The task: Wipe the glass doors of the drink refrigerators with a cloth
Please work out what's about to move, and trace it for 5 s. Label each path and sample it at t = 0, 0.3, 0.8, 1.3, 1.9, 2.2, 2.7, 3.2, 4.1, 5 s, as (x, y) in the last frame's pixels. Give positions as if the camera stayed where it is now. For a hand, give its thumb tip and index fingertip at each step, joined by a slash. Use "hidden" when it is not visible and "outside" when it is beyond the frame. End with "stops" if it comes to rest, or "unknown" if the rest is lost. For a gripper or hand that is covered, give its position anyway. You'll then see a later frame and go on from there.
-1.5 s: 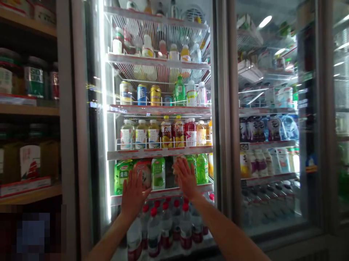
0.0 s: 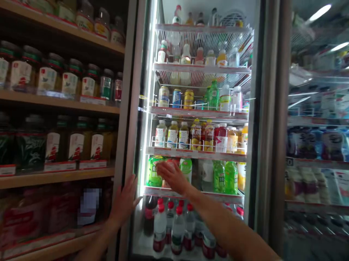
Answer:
small crumpled cloth: (160, 168) (143, 177) (154, 201) (194, 177) (219, 173) (226, 173) (248, 173) (247, 168) (234, 143) (218, 146)
left hand: (139, 193)/(139, 178) (129, 194)/(127, 179) (130, 196)/(127, 180) (171, 190)/(169, 174) (192, 190)/(192, 175) (194, 184)/(195, 170) (196, 181)/(194, 166) (197, 181)/(194, 166) (187, 160)/(185, 147) (187, 160)/(186, 147)
right hand: (164, 177)/(156, 171) (147, 180)/(140, 175) (157, 204)/(150, 200) (195, 188)/(189, 180) (218, 182)/(215, 172) (226, 179)/(223, 169) (244, 174)/(249, 163) (244, 169)/(248, 157) (232, 148)/(234, 135) (223, 153)/(217, 142)

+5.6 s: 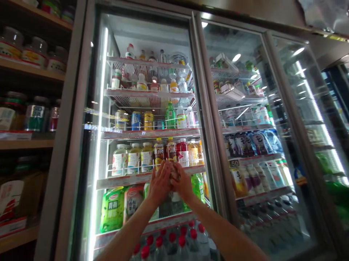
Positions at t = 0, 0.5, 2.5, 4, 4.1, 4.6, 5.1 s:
small crumpled cloth: (173, 173) (153, 166) (126, 152) (135, 151) (160, 155) (159, 162) (152, 161)
left hand: (171, 180)/(172, 165) (149, 169)/(153, 157) (134, 154)/(131, 143) (138, 157)/(139, 147) (158, 163)/(164, 156) (154, 167)/(162, 159) (148, 168)/(156, 160)
right hand: (173, 178)/(174, 161) (166, 176)/(161, 164) (185, 167)/(184, 154) stops

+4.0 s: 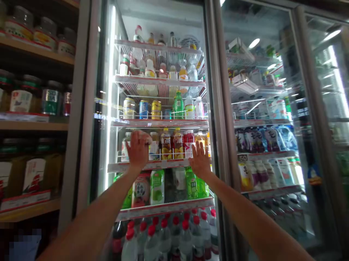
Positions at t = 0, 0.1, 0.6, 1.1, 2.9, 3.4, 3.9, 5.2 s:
small crumpled cloth: (143, 139) (168, 144) (166, 151) (159, 150) (148, 154) (136, 150) (122, 145) (175, 126)
left hand: (146, 145)/(147, 136) (165, 152)/(171, 145) (161, 155)/(169, 148) (156, 156)/(163, 149) (146, 160)/(152, 151) unknown

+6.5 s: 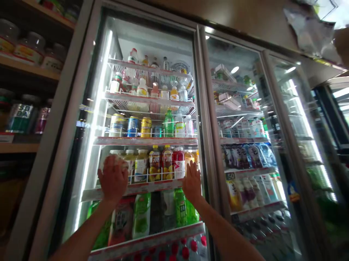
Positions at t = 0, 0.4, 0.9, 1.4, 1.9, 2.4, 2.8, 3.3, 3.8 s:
small crumpled cloth: (116, 162) (114, 158) (111, 161) (108, 165) (174, 159) (188, 155) (151, 136) (161, 144) (169, 162)
right hand: (188, 176)/(188, 163) (190, 172)/(189, 158) (247, 149)/(306, 126) (193, 174)/(191, 161) (198, 177)/(195, 164) (202, 174)/(198, 161) (201, 173)/(199, 160) (204, 173)/(198, 161) (205, 174)/(198, 161)

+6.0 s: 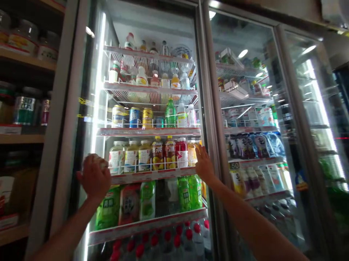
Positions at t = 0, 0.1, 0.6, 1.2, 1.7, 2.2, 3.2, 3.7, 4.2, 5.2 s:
small crumpled cloth: (97, 162) (127, 160) (122, 156) (119, 157) (135, 159) (150, 162) (193, 133) (202, 149) (198, 142) (163, 129)
left hand: (112, 168)/(113, 158) (132, 170)/(135, 161) (129, 167)/(133, 158) (123, 165)/(125, 156) unknown
right hand: (201, 163)/(195, 149) (201, 163)/(195, 149) (203, 163)/(195, 149) (216, 143)/(220, 124) (211, 160)/(208, 143) (199, 171)/(192, 158) (192, 141)/(191, 133) (204, 155)/(198, 145) (198, 153)/(194, 141) (163, 139)/(158, 129)

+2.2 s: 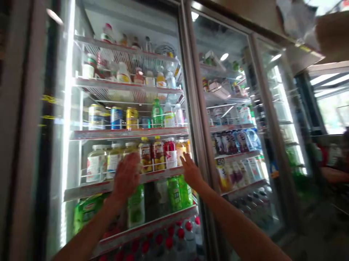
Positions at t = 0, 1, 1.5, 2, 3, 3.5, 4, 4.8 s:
small crumpled cloth: (134, 165) (179, 132) (188, 147) (185, 141) (148, 129) (114, 143) (75, 157) (139, 206)
left hand: (149, 173)/(149, 163) (120, 179)/(109, 162) (143, 173)/(143, 162) (145, 170)/(159, 154) (83, 211)/(89, 193) (35, 250)/(55, 221) outside/(27, 238) (105, 221)/(115, 199)
right hand: (187, 169)/(179, 157) (178, 140)/(177, 132) (190, 153)/(184, 144) (184, 151)/(180, 140) (148, 139)/(143, 129) (115, 155)/(108, 146) (79, 169)/(66, 162) (150, 209)/(135, 211)

